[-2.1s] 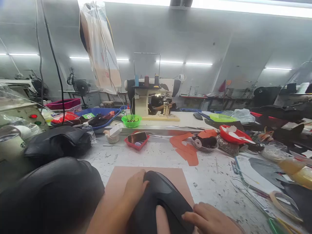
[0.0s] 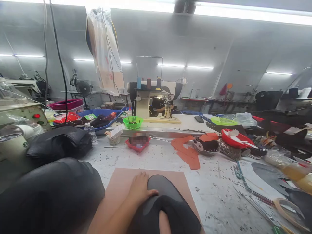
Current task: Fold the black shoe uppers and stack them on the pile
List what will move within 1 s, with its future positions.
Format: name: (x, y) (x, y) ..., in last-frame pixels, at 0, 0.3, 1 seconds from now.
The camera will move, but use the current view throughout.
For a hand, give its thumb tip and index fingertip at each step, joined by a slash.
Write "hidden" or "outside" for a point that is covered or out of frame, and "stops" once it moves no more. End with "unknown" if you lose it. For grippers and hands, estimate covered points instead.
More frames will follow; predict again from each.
black shoe upper: (165, 198) (170, 198) (165, 219)
left hand: (156, 190)/(150, 177) (158, 186)/(162, 181) (172, 196)/(173, 199)

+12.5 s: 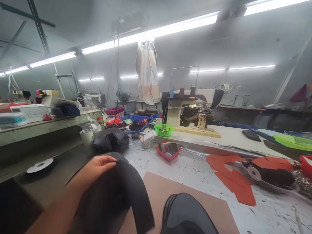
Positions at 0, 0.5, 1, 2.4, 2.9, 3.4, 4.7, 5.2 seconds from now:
black shoe upper: (115, 189) (117, 169) (117, 169) hidden hidden hidden hidden hidden
black shoe upper: (188, 215) (200, 217) (210, 230) (111, 175) (122, 170) (122, 170) hidden hidden
black shoe upper: hidden hidden (200, 212) (200, 212) (209, 217) outside (113, 173) (121, 184)
black shoe upper: hidden hidden hidden hidden hidden (191, 209) (191, 209) (205, 221)
left hand: (118, 164)/(118, 164) (191, 205)/(184, 192) (207, 215)/(216, 225) (111, 153)/(109, 151) (191, 208)/(186, 191) (223, 225)/outside (106, 143)/(105, 144) (187, 210)/(182, 197)

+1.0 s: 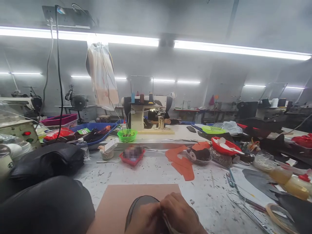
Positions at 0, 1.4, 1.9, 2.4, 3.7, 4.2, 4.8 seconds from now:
black shoe upper: (158, 224) (36, 222) (61, 205) (61, 205) hidden hidden hidden
black shoe upper: (142, 203) (142, 203) (156, 213) (169, 228) (41, 217) (53, 227) (53, 227)
black shoe upper: hidden hidden hidden (143, 213) (143, 213) (158, 218) outside
left hand: (161, 211)/(168, 216) (43, 186)/(41, 184) (153, 211)/(149, 196) (171, 213)/(176, 220) (32, 174)/(32, 177) (149, 215)/(145, 204) (173, 212)/(177, 213)

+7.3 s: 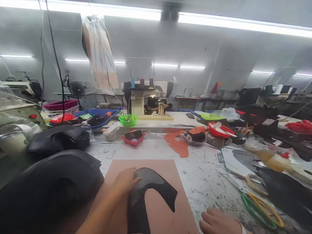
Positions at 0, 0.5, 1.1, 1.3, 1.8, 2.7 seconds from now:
black shoe upper: (148, 181) (150, 180) (168, 207) (165, 204) (165, 201) (170, 194)
translucent plastic bag: hidden outside (201, 217) (196, 214) (196, 220) (195, 227)
left hand: (140, 177)/(137, 170) (141, 173)/(138, 158) (178, 186)/(182, 193) (175, 187)/(180, 191) (176, 187)/(183, 183) (173, 196)/(177, 198)
right hand: (204, 221)/(209, 231) (203, 203)/(199, 207) (177, 176)/(172, 173) (177, 176)/(174, 177) (180, 184)/(184, 185) (191, 198)/(186, 195)

